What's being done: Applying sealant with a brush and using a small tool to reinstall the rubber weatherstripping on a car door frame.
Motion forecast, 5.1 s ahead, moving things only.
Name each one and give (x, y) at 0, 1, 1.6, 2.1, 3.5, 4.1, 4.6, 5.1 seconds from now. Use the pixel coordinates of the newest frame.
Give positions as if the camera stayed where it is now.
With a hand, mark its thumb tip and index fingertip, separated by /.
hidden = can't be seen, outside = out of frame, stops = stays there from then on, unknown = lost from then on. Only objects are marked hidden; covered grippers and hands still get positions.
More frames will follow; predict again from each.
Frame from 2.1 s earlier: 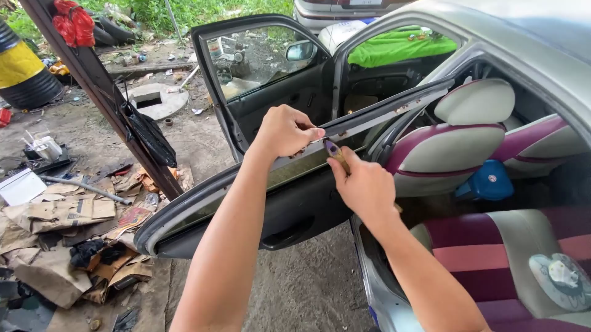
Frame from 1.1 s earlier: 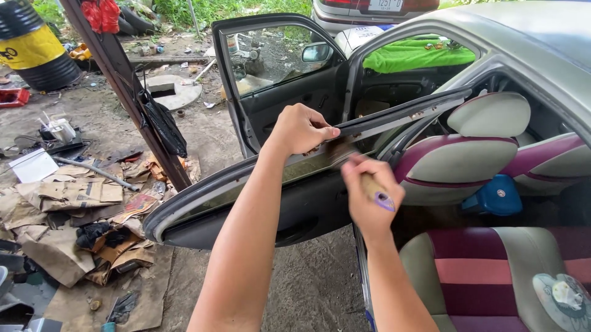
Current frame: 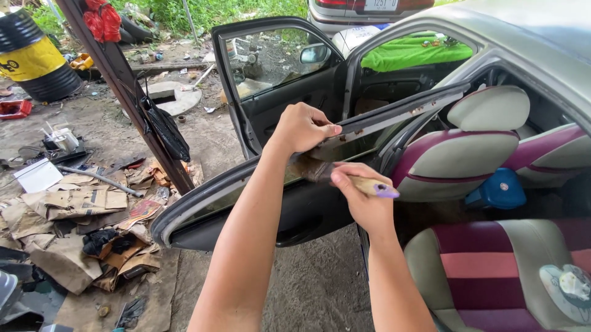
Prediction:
paintbrush with purple-tipped wooden handle: (344, 178) (295, 198) (299, 197) (222, 229) (240, 229) (150, 280) (154, 267) (151, 269)
rear car door with black rubber weatherstrip: (303, 184) (284, 186) (260, 192) (259, 194) (253, 202) (232, 205) (253, 203) (262, 203)
left hand: (337, 129)/(334, 126) (298, 141)/(298, 138) (265, 171)/(265, 150) (237, 174)/(240, 165) (186, 205)/(188, 197) (186, 206)/(186, 196) (164, 227)/(163, 218) (172, 227)/(170, 221)
right hand: (326, 174)/(334, 173) (280, 193)/(287, 192) (294, 192)/(295, 192) (209, 227)/(214, 226) (236, 219)/(239, 220) (148, 268)/(143, 266) stops

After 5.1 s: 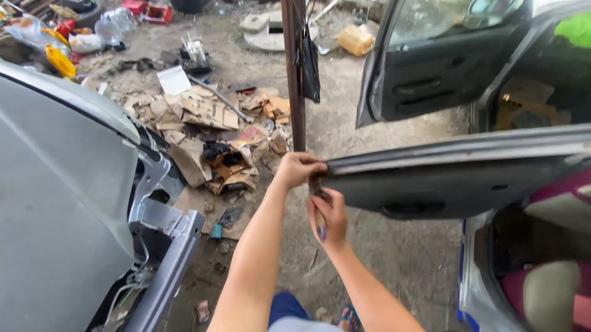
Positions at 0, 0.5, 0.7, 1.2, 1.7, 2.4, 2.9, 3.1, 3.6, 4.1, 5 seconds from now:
paintbrush with purple-tipped wooden handle: (318, 205) (326, 205) (320, 209) (333, 208) (321, 203) (315, 204) (311, 207) (313, 211) (356, 201) (463, 198) outside
rear car door with black rubber weatherstrip: (434, 175) (429, 175) (434, 178) (424, 175) (427, 175) (424, 171) (429, 179) (423, 178) (430, 183) (524, 175) outside
left hand: (327, 168)/(323, 161) (327, 166)/(324, 160) (327, 169)/(324, 162) (326, 169)/(324, 164) (326, 167)/(324, 162) (324, 165)/(322, 163) (325, 165)/(322, 163) (325, 166)/(322, 167) (322, 169)/(319, 161) (430, 170)/(425, 153) outside
right hand: (312, 199)/(312, 198) (321, 195)/(328, 186) (318, 204)/(337, 195) (331, 203)/(349, 196) (320, 197)/(332, 188) (313, 198)/(326, 190) (308, 197)/(318, 187) (309, 200)/(314, 195) (357, 197)/(360, 194) (463, 200)/(458, 196) outside

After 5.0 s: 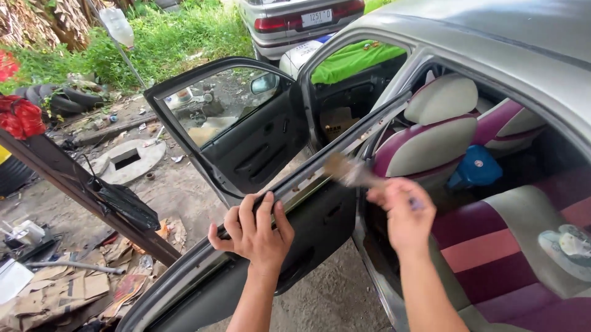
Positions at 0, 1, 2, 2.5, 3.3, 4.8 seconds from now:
paintbrush with purple-tipped wooden handle: (371, 181) (410, 141) (428, 154) (400, 159) (436, 142) (417, 138)
rear car door with black rubber weatherstrip: (286, 231) (324, 175) (313, 209) (316, 205) (312, 206) (309, 201)
left hand: (275, 202)/(270, 201) (324, 164)/(324, 168) (351, 131)/(336, 133) (351, 128)/(341, 134) (352, 131)/(339, 131) (347, 135)/(342, 136)
right hand: (389, 188)/(388, 185) (431, 148)/(426, 146) (438, 148)/(443, 151) (391, 159)/(395, 161) (427, 127)/(431, 126) (403, 131)/(408, 139)

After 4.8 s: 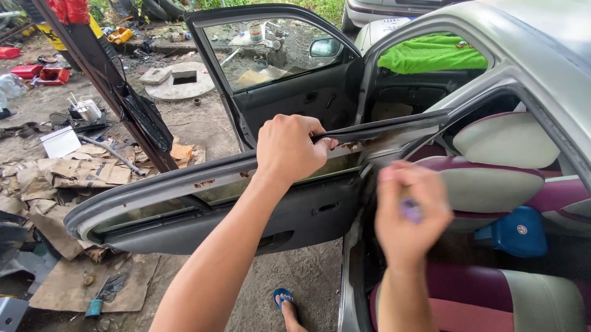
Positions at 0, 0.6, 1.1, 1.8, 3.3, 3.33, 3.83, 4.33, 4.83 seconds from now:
paintbrush with purple-tipped wooden handle: (397, 184) (379, 195) (382, 181) (440, 173) (407, 201) (407, 198) (427, 170) (423, 157) (421, 147)
rear car door with black rubber weatherstrip: (249, 198) (248, 200) (256, 201) (260, 203) (328, 181) (326, 186) (323, 208) (340, 213) (339, 212)
left hand: (327, 143)/(323, 141) (328, 142)/(323, 137) (331, 141)/(325, 139) (332, 141)/(327, 138) (381, 137)/(359, 141) (382, 137)/(360, 139) (386, 158)/(370, 143) (396, 157)/(406, 135) (391, 149)/(394, 132)
right hand: (385, 167)/(386, 182) (391, 193)/(384, 206) (389, 180)/(383, 191) (444, 169)/(432, 179) (432, 219)/(423, 214) (436, 216)/(426, 209) (452, 193)/(454, 184) unknown

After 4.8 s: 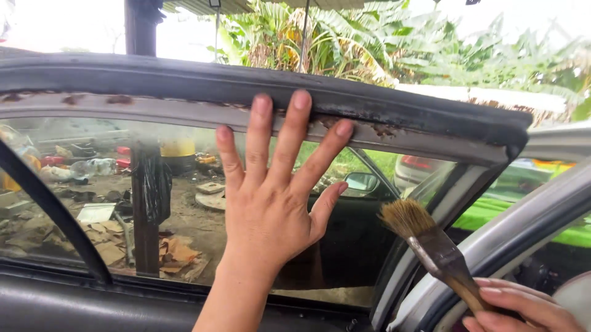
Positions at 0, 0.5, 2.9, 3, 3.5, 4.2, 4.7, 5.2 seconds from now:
paintbrush with purple-tipped wooden handle: (448, 266) (471, 268) (322, 280) (355, 251) (326, 313) (290, 302) (325, 310) (153, 282)
rear car door with black rubber weatherstrip: (203, 281) outside hidden (186, 281) (196, 295) (202, 295) (202, 295) (190, 304)
left hand: (352, 181)/(347, 124) (320, 206)/(324, 131) unknown
right hand: outside/(484, 300) (485, 323)/(468, 308) (319, 318)/(315, 301) (339, 300)/(331, 276) outside/(312, 320) (285, 310)/(284, 311) (318, 317)/(327, 318) (143, 290)/(145, 286)

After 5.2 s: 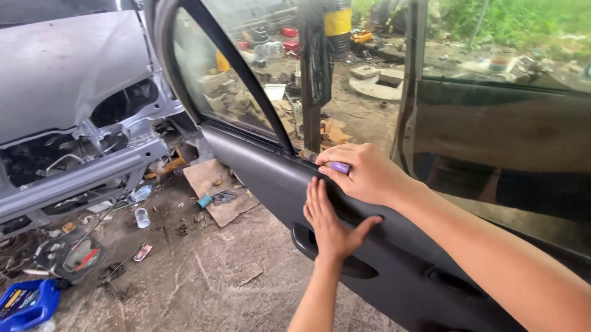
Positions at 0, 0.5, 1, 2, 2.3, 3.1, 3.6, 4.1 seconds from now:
paintbrush with purple-tipped wooden handle: (331, 165) (316, 156) (286, 147) (301, 162) (343, 171) (229, 208) (154, 173) (211, 171)
rear car door with black rubber weatherstrip: (356, 189) (353, 191) (348, 184) (366, 185) (366, 186) (352, 217) (335, 204) (332, 199)
left hand: (382, 223)/(322, 182) (352, 207)/(290, 163) (355, 205)/(285, 168) (319, 234)/(299, 248) (324, 244)/(311, 251) (316, 276)/(278, 268) (319, 287)/(286, 260) (274, 247)/(233, 238)
right hand: (323, 170)/(324, 167) (322, 176)/(325, 171) (299, 163)/(302, 158) (302, 173)/(320, 171) (344, 191)/(368, 191) (226, 219)/(225, 220) (147, 180)/(143, 169) (201, 170)/(222, 176)

